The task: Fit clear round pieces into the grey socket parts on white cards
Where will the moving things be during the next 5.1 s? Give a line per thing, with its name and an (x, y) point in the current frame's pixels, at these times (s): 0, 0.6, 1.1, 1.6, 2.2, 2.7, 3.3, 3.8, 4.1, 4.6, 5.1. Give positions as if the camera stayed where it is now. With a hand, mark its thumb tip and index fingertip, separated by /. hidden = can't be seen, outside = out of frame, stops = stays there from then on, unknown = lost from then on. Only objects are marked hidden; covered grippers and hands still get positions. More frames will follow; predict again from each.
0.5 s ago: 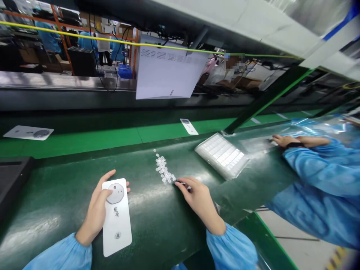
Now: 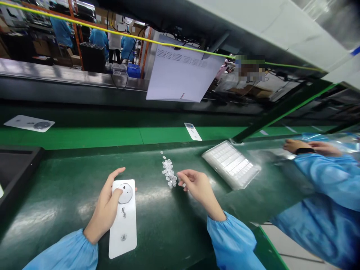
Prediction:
white card with grey socket: (123, 218) (100, 218) (110, 214) (109, 216) (115, 208) (115, 208) (109, 207) (62, 135) stops
white card with grey socket: (193, 131) (193, 131) (193, 131) (193, 131) (193, 131) (193, 131) (193, 131) (193, 131) (146, 130) (120, 133) (106, 206)
clear round piece: (178, 177) (137, 191) (138, 193) (137, 194) (134, 193) (133, 192) hidden hidden hidden hidden hidden
left hand: (123, 187)/(121, 171) (136, 192)/(139, 191) (138, 194)/(140, 190) (138, 196)/(139, 191) (134, 198)/(138, 181) (134, 200)/(138, 181) (125, 181)/(121, 171) (95, 165)/(91, 154) (107, 168)/(106, 161) (106, 167)/(104, 159) (120, 181)/(119, 171)
right hand: (176, 171)/(177, 178) (137, 190)/(137, 193) (137, 190)/(141, 199) (137, 193)/(139, 198) (135, 194)/(135, 200) (133, 193)/(135, 199) (128, 211)/(133, 217) (114, 130)/(116, 140) (142, 132)/(146, 132) (128, 140)/(132, 144) (139, 181)/(133, 196)

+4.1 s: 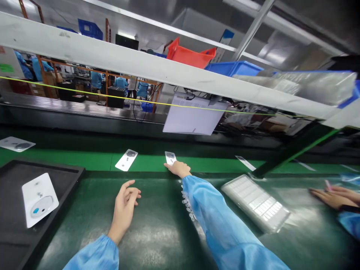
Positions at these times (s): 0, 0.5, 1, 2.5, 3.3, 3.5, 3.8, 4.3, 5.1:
white card with grey socket: (171, 159) (157, 161) (149, 220) (158, 230) (166, 227) (172, 228) (174, 230) (163, 229) (155, 231)
small blue film tab: hidden (155, 149) hidden (155, 215) hidden hidden hidden hidden hidden
clear round piece: hidden hidden hidden hidden (205, 216) (205, 216) (205, 216) (198, 214) (162, 214)
left hand: (138, 189)/(134, 183) (138, 188)/(132, 181) (149, 203)/(144, 195) (151, 212)/(156, 205) (152, 208)/(147, 200) (152, 208)/(148, 200) (152, 208)/(148, 200) (151, 212)/(144, 193) (159, 217)/(163, 215)
right hand: (163, 160)/(166, 160) (153, 166)/(155, 170) (166, 206)/(158, 223) (160, 216)/(157, 218) unknown

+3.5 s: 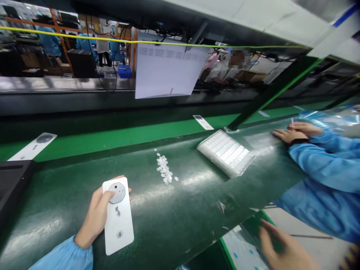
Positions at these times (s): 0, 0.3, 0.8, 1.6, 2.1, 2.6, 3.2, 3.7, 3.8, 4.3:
white card with grey socket: (118, 214) (116, 217) (114, 216) (108, 213) (108, 211) (108, 213) (109, 215) (107, 216) (108, 215) (112, 212)
clear round piece: (176, 178) (176, 178) (167, 180) (127, 191) (126, 190) (128, 192) (124, 194) stops
left hand: (117, 188)/(119, 178) (115, 189)/(118, 179) (117, 191)/(112, 174) (125, 194)/(129, 191) (127, 195)/(128, 188) (128, 195)/(131, 189) (127, 199)/(123, 176) (127, 200)/(117, 171) (127, 201)/(115, 171) (125, 194)/(105, 169)
right hand: (243, 223)/(242, 217) (176, 181)/(176, 182) (166, 180)/(167, 181) (125, 192)/(130, 194) (126, 190)/(129, 196) (127, 193)/(130, 195) (124, 196)/(129, 201) (123, 195)/(129, 202) (123, 195)/(129, 202) (123, 194)/(132, 191)

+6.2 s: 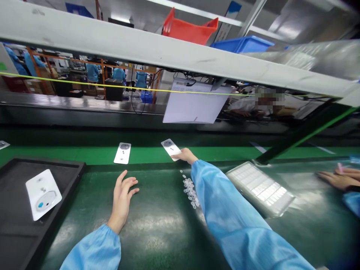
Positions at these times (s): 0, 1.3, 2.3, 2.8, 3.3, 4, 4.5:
white card with grey socket: (172, 149) (156, 217) (159, 226) (160, 223) (164, 222) (162, 223) (165, 227)
small blue film tab: hidden hidden (158, 208) (174, 201) hidden hidden hidden
clear round piece: hidden hidden hidden hidden (208, 201) (206, 203) (177, 204)
left hand: (132, 179)/(126, 172) (156, 201)/(156, 206) (151, 203)/(153, 207) (151, 200)/(154, 204) (152, 198)/(156, 200) (152, 199)/(156, 202) (164, 211)/(164, 200)
right hand: (172, 152)/(177, 153) (168, 206)/(160, 203) (161, 207)/(158, 209) (180, 200)/(178, 205) outside (206, 205)/(204, 211) (176, 202)/(173, 212)

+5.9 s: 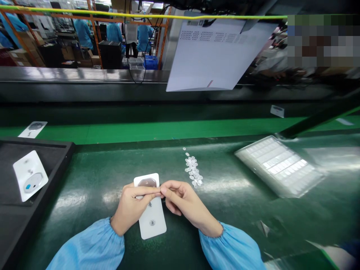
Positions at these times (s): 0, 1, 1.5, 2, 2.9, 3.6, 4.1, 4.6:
white card with grey socket: (150, 206) (149, 207) (150, 211) (149, 212) (155, 209) (141, 141) (137, 124) (137, 124)
white card with grey socket: (30, 175) (30, 175) (30, 175) (30, 175) (30, 175) (30, 175) (30, 172) (144, 197)
left hand: (158, 191)/(162, 191) (161, 193)/(163, 189) (161, 197)/(161, 184) (158, 197)/(159, 177) (159, 188)/(143, 164) (127, 169)/(113, 152) (48, 171)/outside (105, 186)/(127, 183)
right hand: (161, 188)/(160, 197) (161, 188)/(160, 195) (160, 194)/(161, 197) (158, 193)/(156, 198) (162, 185)/(157, 190) (148, 148)/(148, 153) (129, 188)/(130, 186) (148, 170)/(136, 189)

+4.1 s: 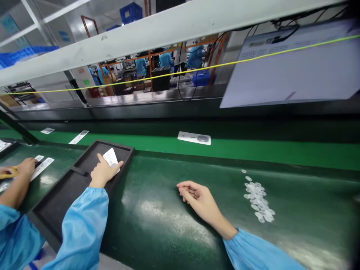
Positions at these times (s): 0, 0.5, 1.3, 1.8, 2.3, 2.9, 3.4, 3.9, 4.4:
white card with grey socket: (111, 160) (192, 201) (194, 218) (192, 214) (190, 215) (193, 216) (196, 219) (193, 217) (192, 216)
small blue film tab: hidden hidden (198, 200) (194, 197) (193, 198) (196, 199) (198, 200) outside hidden
left hand: (120, 161)/(96, 153) (161, 180)/(179, 183) (204, 197)/(197, 186) (201, 193)/(200, 195) (203, 198)/(200, 194) (201, 194)/(199, 194) (195, 195)/(200, 197) (195, 191)/(199, 192) (197, 192)/(198, 192)
right hand: (179, 189)/(177, 190) (198, 178)/(184, 194) (199, 207)/(191, 204) (209, 197)/(208, 204) (215, 196)/(211, 201) (206, 200)/(197, 193) (204, 198)/(199, 199) outside outside

